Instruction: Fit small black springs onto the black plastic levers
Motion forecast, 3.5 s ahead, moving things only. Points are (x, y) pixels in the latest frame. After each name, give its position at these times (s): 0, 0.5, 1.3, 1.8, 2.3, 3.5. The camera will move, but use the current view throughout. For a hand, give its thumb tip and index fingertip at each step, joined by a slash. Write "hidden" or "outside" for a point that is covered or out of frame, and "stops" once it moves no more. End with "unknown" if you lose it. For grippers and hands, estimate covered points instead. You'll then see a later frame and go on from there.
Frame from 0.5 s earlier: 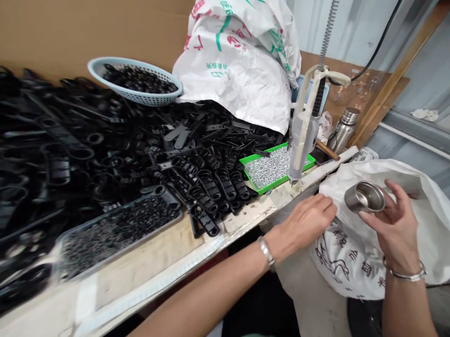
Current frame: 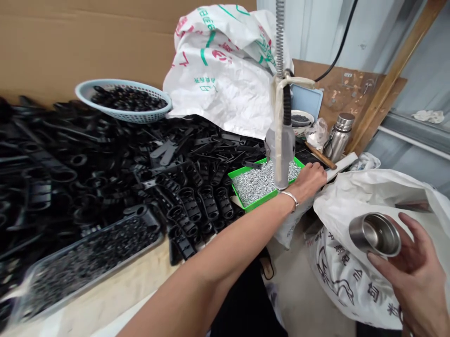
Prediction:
small steel cup: (375, 234) (374, 238) (374, 240) hidden hidden (314, 157)
black smartphone: hidden (302, 153) (302, 153) (301, 154) (299, 148) (284, 157)
grey electric screwdriver: (282, 153) (277, 147) (249, 154) (264, 147) (234, 144) (219, 144)
left hand: (319, 176)/(320, 178) (324, 175)/(319, 171) (315, 174)/(326, 169) (318, 166)/(319, 166) (302, 163)/(309, 154) (285, 170)/(294, 168)

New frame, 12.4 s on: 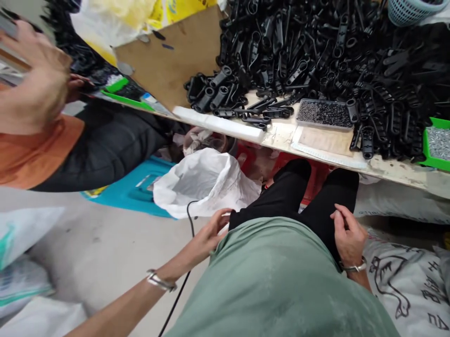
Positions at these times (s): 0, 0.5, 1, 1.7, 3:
white paper tissue: hidden (246, 175) (313, 188) (325, 193) (327, 198)
left hand: (234, 227)/(239, 214) (244, 175)/(256, 166) (317, 183)/(324, 173) (330, 210)/(334, 184) (318, 189)/(323, 176)
right hand: (338, 213)/(333, 206) (336, 204)/(335, 197) (329, 183)/(329, 185) (326, 197)/(323, 196) (360, 205)/(358, 204)

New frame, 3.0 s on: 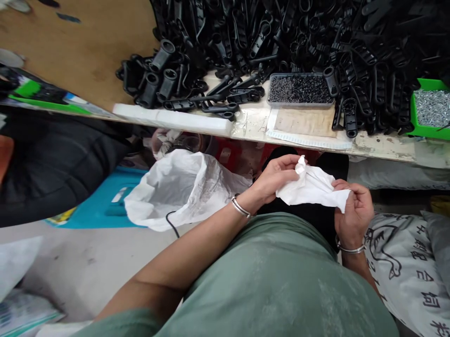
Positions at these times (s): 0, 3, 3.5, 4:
white paper tissue: (313, 188) (337, 215) (390, 211) (398, 198)
right hand: (348, 190)/(346, 190) (351, 192)/(349, 191) (422, 187)/(416, 186) (445, 160)/(440, 160)

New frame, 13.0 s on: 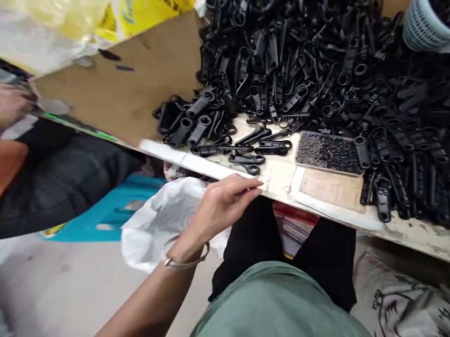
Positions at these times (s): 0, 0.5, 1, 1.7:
left hand: (260, 193)/(263, 191) (245, 171)/(251, 174) unknown

